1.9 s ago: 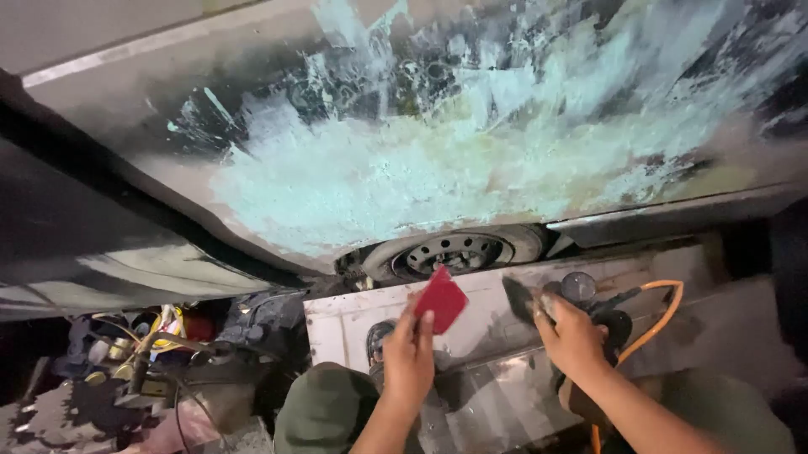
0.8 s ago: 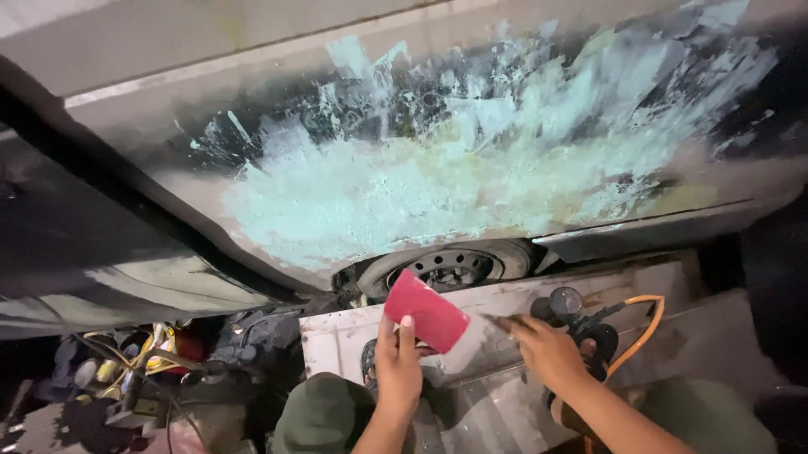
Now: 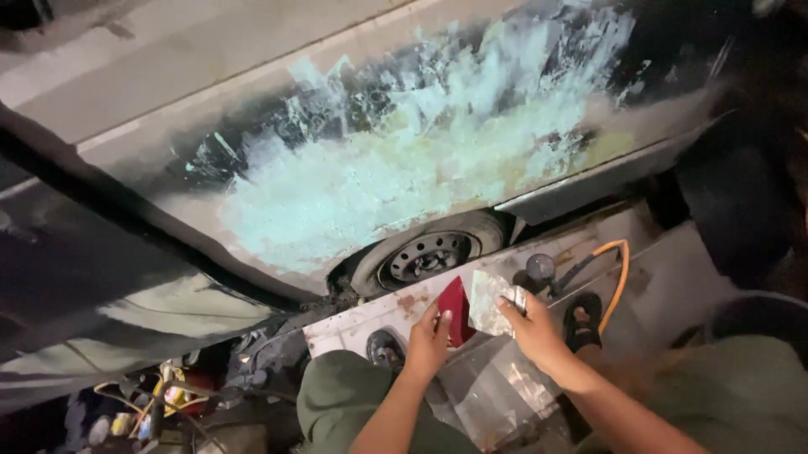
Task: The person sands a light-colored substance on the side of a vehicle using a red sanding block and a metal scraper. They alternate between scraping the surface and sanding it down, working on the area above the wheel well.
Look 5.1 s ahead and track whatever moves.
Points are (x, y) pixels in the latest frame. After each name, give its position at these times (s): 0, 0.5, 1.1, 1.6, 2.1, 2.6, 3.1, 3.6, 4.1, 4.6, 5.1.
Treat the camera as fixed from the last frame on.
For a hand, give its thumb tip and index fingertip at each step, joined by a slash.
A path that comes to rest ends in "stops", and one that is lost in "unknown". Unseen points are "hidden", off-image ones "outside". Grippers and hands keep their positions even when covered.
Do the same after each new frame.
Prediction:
red sanding block: (454, 310) (446, 296) (420, 271) (440, 285) (425, 266) (407, 257) (327, 212) (289, 178) (358, 223) (345, 183) (224, 35)
metal scraper: (495, 304) (462, 283) (478, 281) (475, 245) (500, 272) (492, 202) (485, 138) (486, 97) (472, 180) (427, 108) (424, 9)
left hand: (449, 311)/(450, 298) (432, 293)/(436, 282) (418, 290)/(410, 262) (423, 283)/(431, 270) (421, 276)/(412, 252) (391, 260)/(386, 256) (319, 213)/(320, 211) (280, 191)/(278, 191) (349, 230)/(348, 228) (339, 186)/(334, 185) (231, 71)/(245, 20)
right hand: (499, 299)/(503, 290) (491, 290)/(462, 290) (484, 275)/(487, 285) (479, 255)/(463, 237) (504, 269)/(505, 268) (503, 202)/(503, 198) (494, 139)/(487, 138) (488, 90)/(500, 96) (483, 175)/(486, 189) (431, 100)/(422, 102) (440, 43)/(410, 13)

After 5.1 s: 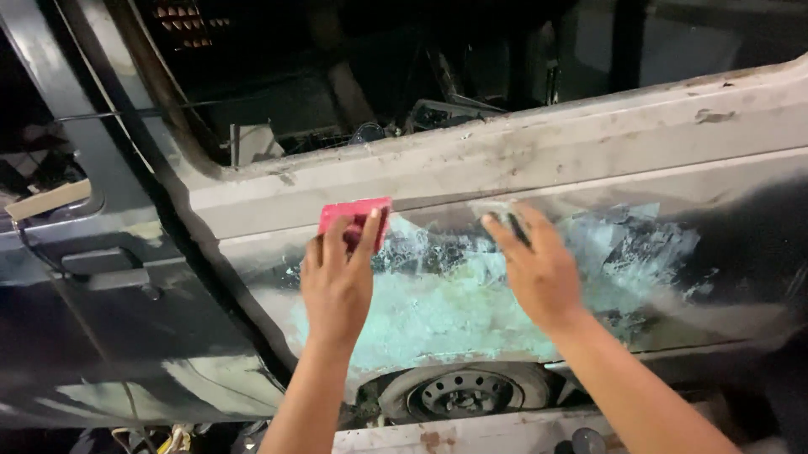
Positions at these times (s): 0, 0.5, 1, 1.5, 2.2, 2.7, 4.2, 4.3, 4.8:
red sanding block: (355, 221) (403, 267) (419, 326) (433, 329) (391, 250) (422, 297) (362, 256) (381, 263) (405, 320)
metal scraper: (501, 218) (482, 256) (487, 323) (478, 324) (522, 239) (480, 285) (570, 237) (568, 241) (533, 307)
left hand: (351, 242)/(372, 214) (408, 280)/(423, 260) (420, 344)/(431, 316) (431, 332)/(428, 329) (387, 275)/(385, 235) (418, 314)/(433, 291) (362, 275)/(357, 245) (376, 291)/(384, 256) (405, 335)/(415, 312)
right hand: (510, 243)/(490, 219) (464, 274)/(457, 254) (486, 348)/(472, 321) (493, 324)/(496, 324) (516, 261)/(521, 253) (471, 306)/(456, 291) (561, 258)/(561, 254) (566, 269)/(562, 254) (520, 325)/(511, 306)

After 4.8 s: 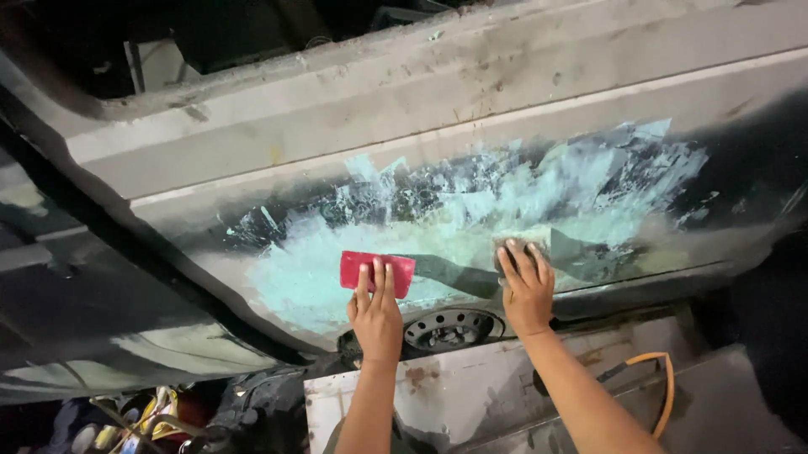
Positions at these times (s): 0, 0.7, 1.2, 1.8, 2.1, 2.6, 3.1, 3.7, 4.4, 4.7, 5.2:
red sanding block: (377, 274) (447, 391) (456, 430) (431, 405) (455, 422) outside (430, 445) (444, 417) (464, 451) outside (401, 440)
metal scraper: (521, 248) (521, 373) (479, 421) (522, 401) (509, 408) (514, 394) outside (529, 405) (529, 416) (501, 437) (513, 426)
left hand: (379, 290)/(388, 265) (425, 381)/(430, 392) (424, 409)/(434, 390) (418, 421)/(416, 391) (449, 441)/(449, 411) (442, 451)/outside (407, 426)/(413, 405) (436, 439)/(434, 401) outside/(461, 440) (424, 450)/(439, 450) (374, 446)/(390, 418)
right hand: (507, 269)/(497, 249) (529, 377)/(532, 383) (511, 433)/(492, 413) (539, 407)/(545, 392) (522, 409)/(534, 383) (531, 400)/(552, 387) outside (553, 426)/(572, 415) (548, 417)/(569, 430) outside/(525, 438) (533, 448)/(526, 420)

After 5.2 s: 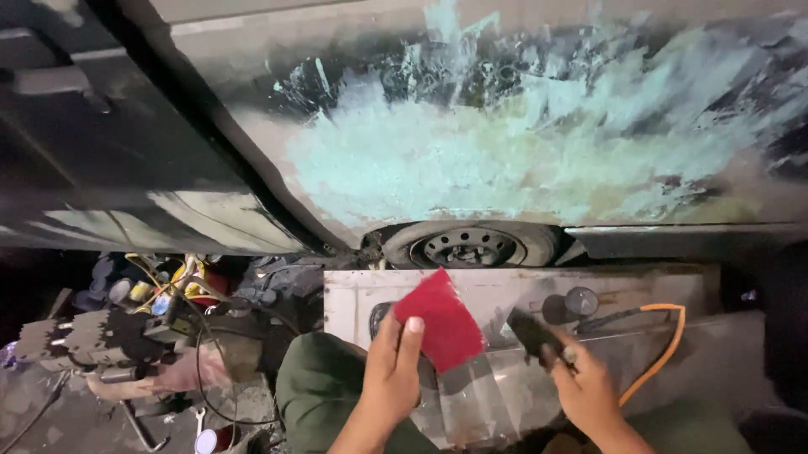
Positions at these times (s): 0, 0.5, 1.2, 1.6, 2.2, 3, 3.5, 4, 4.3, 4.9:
red sanding block: (439, 320) (494, 341) (488, 358) (501, 367) (498, 353) (485, 370) (474, 374) (461, 329) (494, 351) (468, 383)
metal scraper: (535, 335) (540, 329) (552, 314) (540, 303) (566, 364) (546, 340) (510, 366) (553, 350) (539, 339) (527, 366)
left hand: (414, 320)/(428, 301) (472, 366)/(493, 331) (484, 398)/(499, 387) (491, 408)/(512, 394) (474, 368)/(491, 352) (469, 385)/(471, 377) (452, 340)/(462, 350) (447, 331)/(449, 313) (487, 365)/(483, 336) (446, 357)/(458, 352)
right hand: (553, 356)/(549, 332) (556, 329)/(562, 328) (569, 306)/(565, 280) (553, 291)/(553, 268) (580, 346)/(579, 328) (567, 335)/(567, 326) (541, 389)/(523, 371) (572, 358)/(572, 342) (554, 346)/(559, 325) (553, 379)/(547, 350)

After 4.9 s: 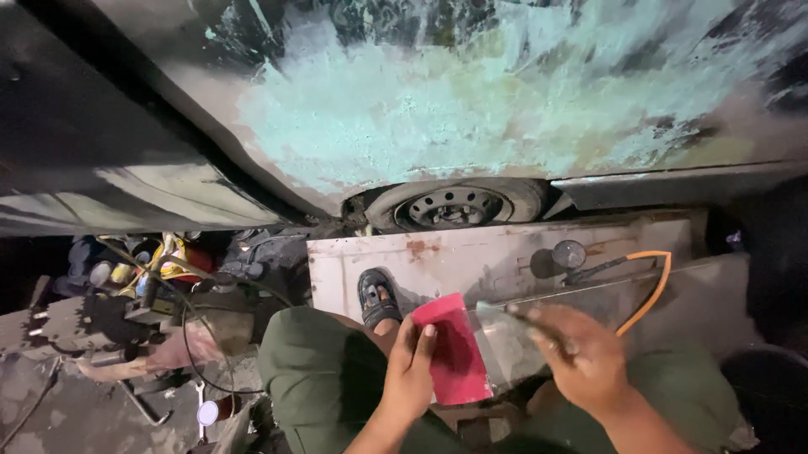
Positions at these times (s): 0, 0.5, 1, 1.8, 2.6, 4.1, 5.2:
red sanding block: (452, 349) (431, 318) (475, 324) (437, 339) (460, 326) (445, 318) (457, 329)
metal scraper: (511, 330) (525, 319) (522, 308) (529, 328) (515, 321) (493, 374) (502, 380)
left hand: (428, 325)/(442, 319) (404, 316)/(412, 297) (471, 343)/(472, 314) (419, 320)/(417, 341) (442, 341)/(446, 321) (431, 348)/(437, 342) (440, 352)/(443, 348)
right hand: (539, 342)/(533, 312) (553, 346)/(550, 338) (541, 315)/(550, 298) (557, 344)/(543, 341) (537, 328)/(551, 337) (507, 364)/(502, 341) (520, 364)/(523, 339)

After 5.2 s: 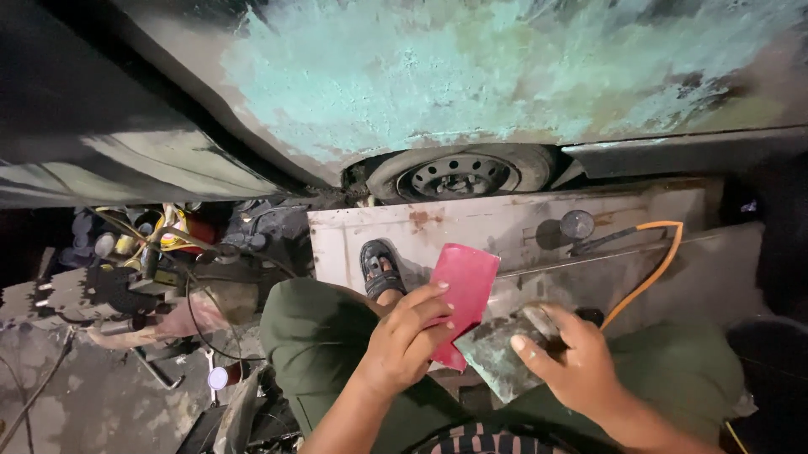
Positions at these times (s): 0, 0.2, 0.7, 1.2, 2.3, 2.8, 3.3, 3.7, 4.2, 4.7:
red sanding block: (460, 303) (458, 310) (451, 303) (461, 317) (449, 290) (466, 330) (448, 325) (440, 289) (483, 294) (462, 316)
metal scraper: (505, 353) (537, 306) (523, 330) (558, 309) (534, 295) (532, 282) (501, 332) (537, 294) (524, 279) (509, 309)
left hand: (441, 326)/(445, 323) (440, 329)/(444, 328) (436, 322)/(439, 321) (458, 316)/(441, 311) (439, 309)/(437, 296) (456, 341)/(458, 329) (422, 302)/(435, 291) (431, 306)/(432, 274) (455, 322)/(475, 286) (439, 297)/(454, 285)
right hand: (524, 337)/(528, 312) (551, 304)/(559, 287) (531, 325)/(537, 302) (578, 322)/(595, 314) (549, 303)/(560, 309) (552, 294)/(557, 292) (526, 344)/(504, 339) (550, 307)/(554, 316) (535, 284)/(547, 273) (542, 321)/(530, 302)

